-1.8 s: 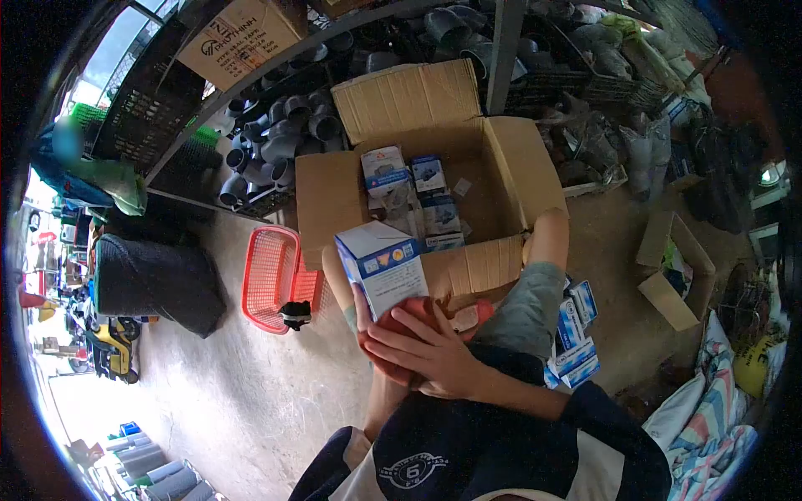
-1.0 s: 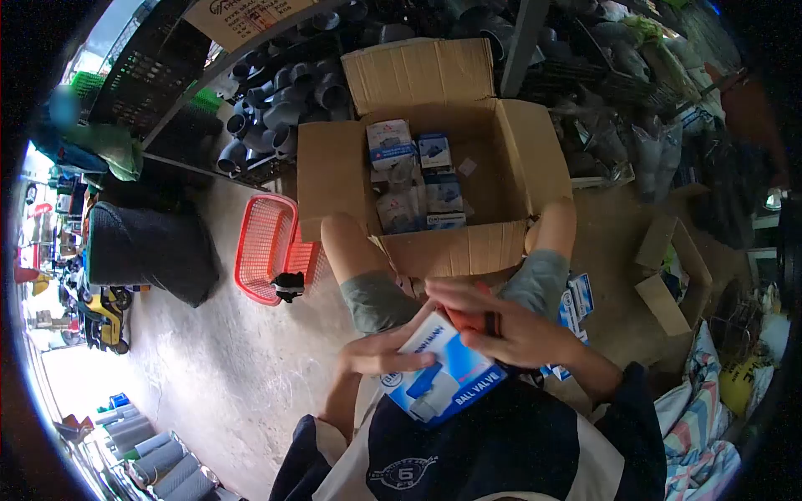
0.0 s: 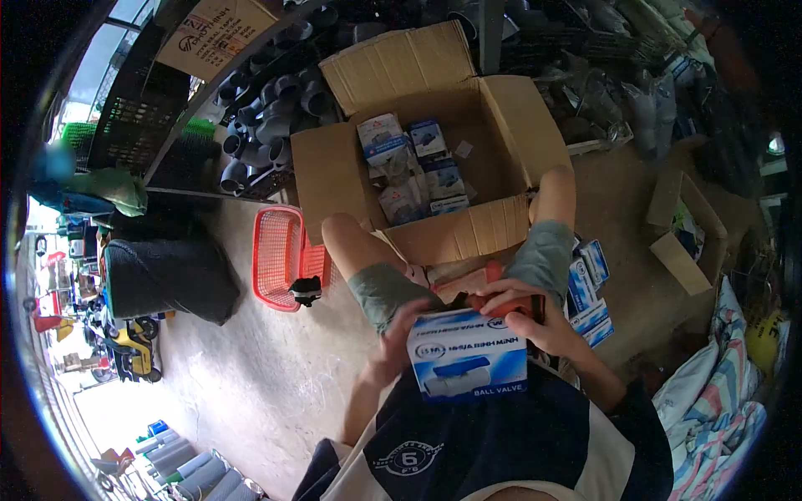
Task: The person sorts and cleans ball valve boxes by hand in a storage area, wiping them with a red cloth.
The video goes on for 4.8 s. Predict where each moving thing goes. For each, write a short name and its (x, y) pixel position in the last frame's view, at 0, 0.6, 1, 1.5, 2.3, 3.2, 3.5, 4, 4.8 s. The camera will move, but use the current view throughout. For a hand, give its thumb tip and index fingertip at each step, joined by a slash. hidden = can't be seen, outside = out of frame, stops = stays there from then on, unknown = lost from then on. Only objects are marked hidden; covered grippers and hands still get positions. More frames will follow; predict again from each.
blue and white ball valve box: (467, 354) (458, 361) (439, 346) (457, 305) (431, 289) (412, 307) (394, 280) (396, 304) (393, 269)
red cleaning cloth: (508, 304) (462, 321) (475, 321) (509, 282) (465, 304) (447, 264) (432, 287) (438, 298) (462, 296)
left hand: (391, 347)/(422, 302) (440, 344)/(437, 286) (404, 334)/(416, 293) (420, 308)/(407, 255) (382, 296)/(412, 269) (391, 301)/(403, 262) (362, 299)/(379, 270) (365, 304)/(375, 261) (356, 282)/(368, 232)
right hand: (506, 320)/(486, 312) (448, 350)/(423, 288) (486, 354)/(456, 331) (516, 269)/(468, 285) (457, 382)/(416, 366) (421, 285)/(392, 243) (418, 334)/(380, 307) (417, 281)/(407, 225) (437, 292)/(425, 238)

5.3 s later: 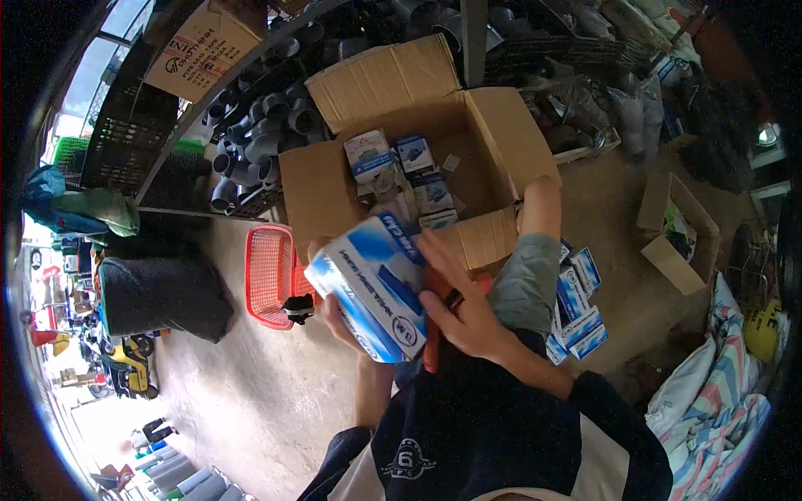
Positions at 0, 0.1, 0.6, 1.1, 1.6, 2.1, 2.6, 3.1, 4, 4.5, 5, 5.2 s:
blue and white ball valve box: (370, 288) (361, 277) (415, 272) (415, 269) (420, 303) (419, 311) (417, 305) (391, 298) (354, 288) (355, 281) (330, 304) (305, 339)
red cleaning cloth: (437, 313) (446, 298) (492, 292) (466, 301) (444, 278) (431, 282) (432, 270) (386, 281) (347, 275) (368, 332) (320, 348) (275, 370)
left hand: (324, 299)/(346, 256) (316, 296)/(341, 255) (362, 297)/(377, 264) (370, 280)/(371, 252) (393, 310)/(422, 287) (391, 308)/(420, 289) (403, 307)/(433, 298) (382, 309)/(407, 284) (346, 289)/(362, 266) (349, 298)/(364, 277) (321, 338)/(338, 306) (301, 368)/(311, 339)
right hand: (428, 293)/(427, 241) (442, 292)/(439, 246) (496, 255)/(471, 226) (451, 305)/(444, 256) (424, 272)/(429, 212) (405, 286)/(385, 235) (411, 262)/(404, 205) (367, 288)/(356, 221) (352, 298)/(332, 259) (370, 336)/(341, 313) (336, 363)/(305, 343) (290, 373)/(258, 360)

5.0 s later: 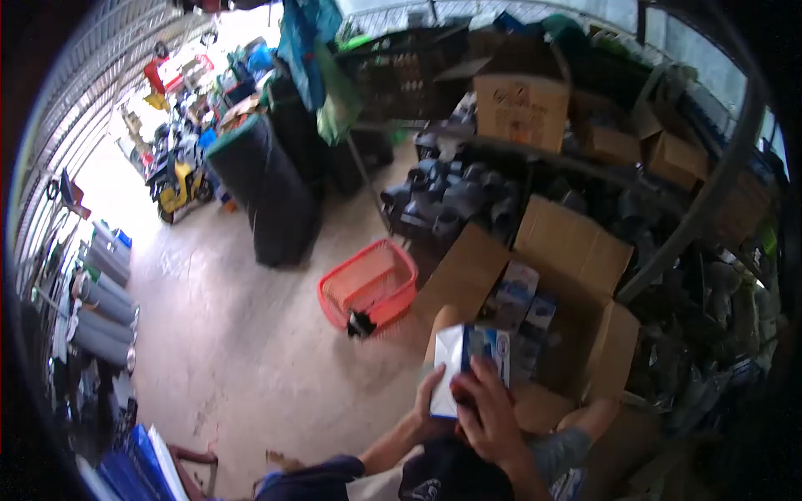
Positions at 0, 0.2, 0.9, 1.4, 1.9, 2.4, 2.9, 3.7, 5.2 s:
blue and white ball valve box: (466, 366) (418, 367) (381, 363) (408, 390) (399, 379) (415, 373) (405, 370) (442, 365) (449, 380)
red cleaning cloth: (465, 390) (407, 372) (363, 381) (413, 345) (511, 336) (435, 347) (425, 372) (479, 370) (510, 381)
left hand: (436, 379)/(467, 371) (392, 382)/(420, 371) (348, 376)/(379, 360) (371, 384)/(407, 368) (368, 379)/(407, 362) (389, 375)/(420, 366) (366, 372)/(408, 360) (396, 364)/(425, 360) (419, 373)/(442, 361)
right hand: (461, 407)/(459, 378) (414, 384)/(406, 354) (353, 397)/(338, 375) (415, 364)/(408, 342) (552, 343)/(529, 315) (424, 368)/(431, 340) (426, 384)/(427, 351) (467, 372)/(476, 340) (498, 386)/(514, 353)

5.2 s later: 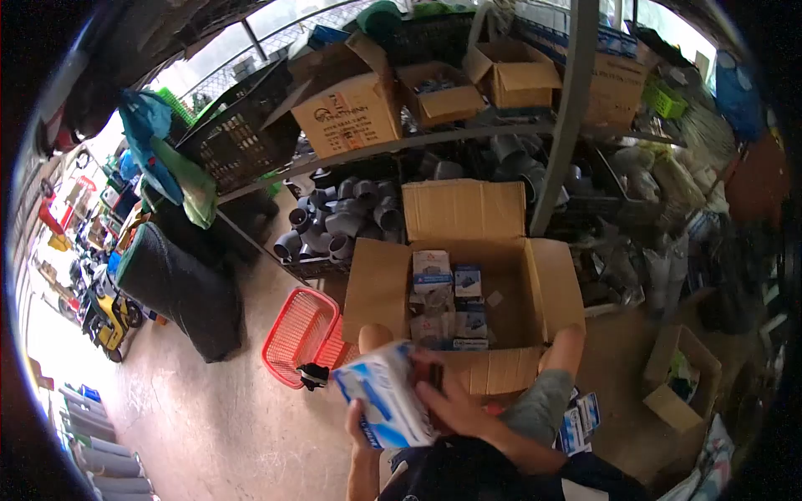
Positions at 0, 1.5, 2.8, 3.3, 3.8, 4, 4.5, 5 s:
blue and white ball valve box: (382, 396) (569, 489) hidden hidden hidden hidden hidden hidden
red cleaning cloth: (429, 376) outside (607, 396) (502, 332) (529, 305) (535, 309) (539, 305) (538, 334)
blue and white ball valve box: (470, 344) (470, 344) (470, 344) (470, 344) (470, 344) (486, 338) (495, 315) (445, 352)
left hand: (350, 403)/(369, 381) (501, 414)/(506, 395) (468, 412)/(472, 400) (458, 378)/(462, 367) (469, 350)/(483, 342) (470, 349)/(488, 345) (471, 337)/(484, 311) (419, 361)/(446, 355)
right hand: (417, 385)/(420, 348) (569, 489)/outside (608, 387)/(614, 382) (501, 326)/(509, 328) (528, 297)/(538, 309) (534, 302)/(543, 314) (538, 299)/(545, 307) (559, 319)/(547, 313)

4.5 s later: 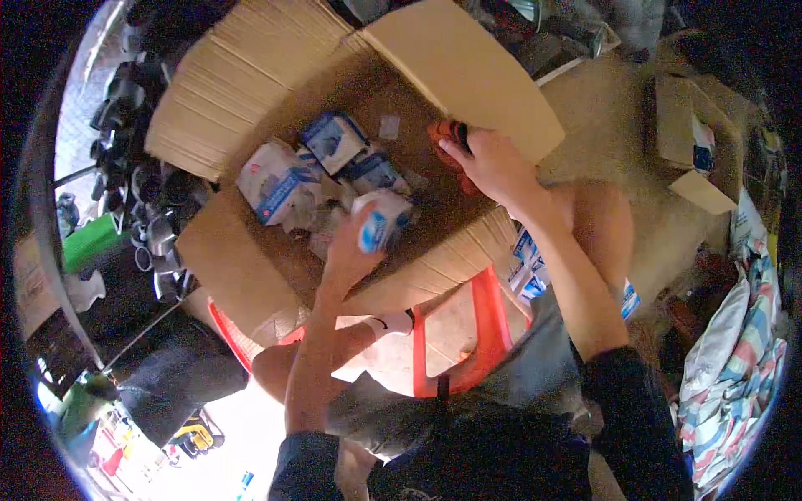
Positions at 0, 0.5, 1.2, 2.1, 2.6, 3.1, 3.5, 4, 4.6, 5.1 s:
red cleaning cloth: (452, 150) (480, 275) (370, 479) (330, 464) (362, 463) (398, 455) (458, 455) (432, 464) (383, 463) (389, 457)
blue and white ball valve box: (382, 220) (321, 470) outside (351, 483) (318, 484) (314, 477) (346, 483) (354, 493) outside outside
left hand: (379, 255)/(367, 206) (321, 417)/(342, 392) (349, 409)/(385, 389) (346, 395)/(364, 365) (332, 405)/(338, 367) (313, 406)/(325, 376) (332, 401)/(350, 370) (365, 413)/(397, 378) (349, 420)/(381, 385) (334, 442)/(340, 391)
right hand: (442, 144)/(468, 144) (519, 240)/(476, 214) (394, 486)/(352, 486) (325, 465)/(298, 447) (366, 468)/(340, 449) (410, 469)/(399, 444) (442, 446)/(437, 412) (433, 463)/(415, 440) (399, 478)/(360, 476) (390, 460)/(382, 443)

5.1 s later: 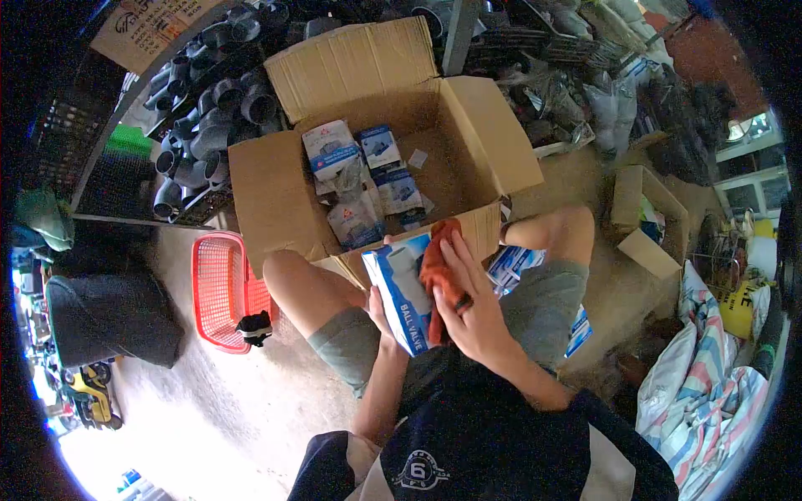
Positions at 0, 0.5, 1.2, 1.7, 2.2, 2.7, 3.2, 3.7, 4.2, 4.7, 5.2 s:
red cleaning cloth: (442, 273) (388, 296) (414, 262) (485, 275) (442, 314) (456, 272) (521, 291) (472, 197) (371, 160) (358, 166) (420, 197)
blue and white ball valve box: (409, 288) (416, 267) (388, 281) (408, 279) (401, 269) (420, 292) (387, 233) (363, 179) (356, 196) (361, 201) (367, 183)
left hand: (370, 285)/(392, 241) (366, 287)/(394, 264) (358, 280)/(387, 247) (368, 278)/(395, 253) (365, 270)/(399, 247) (387, 281)/(391, 243) (322, 227)/(369, 206) (314, 177)/(352, 156) (318, 181)/(346, 161) (329, 184)/(356, 167) (324, 181)/(357, 163)
right hand: (437, 287)/(449, 241) (389, 342)/(372, 308) (408, 291)/(407, 247) (506, 260)/(485, 243) (429, 352)/(415, 309) (439, 232)/(442, 202) (536, 251)/(507, 250) (462, 209)/(459, 146) (354, 152)/(367, 114) (339, 148)/(337, 113) (407, 185)/(413, 172)

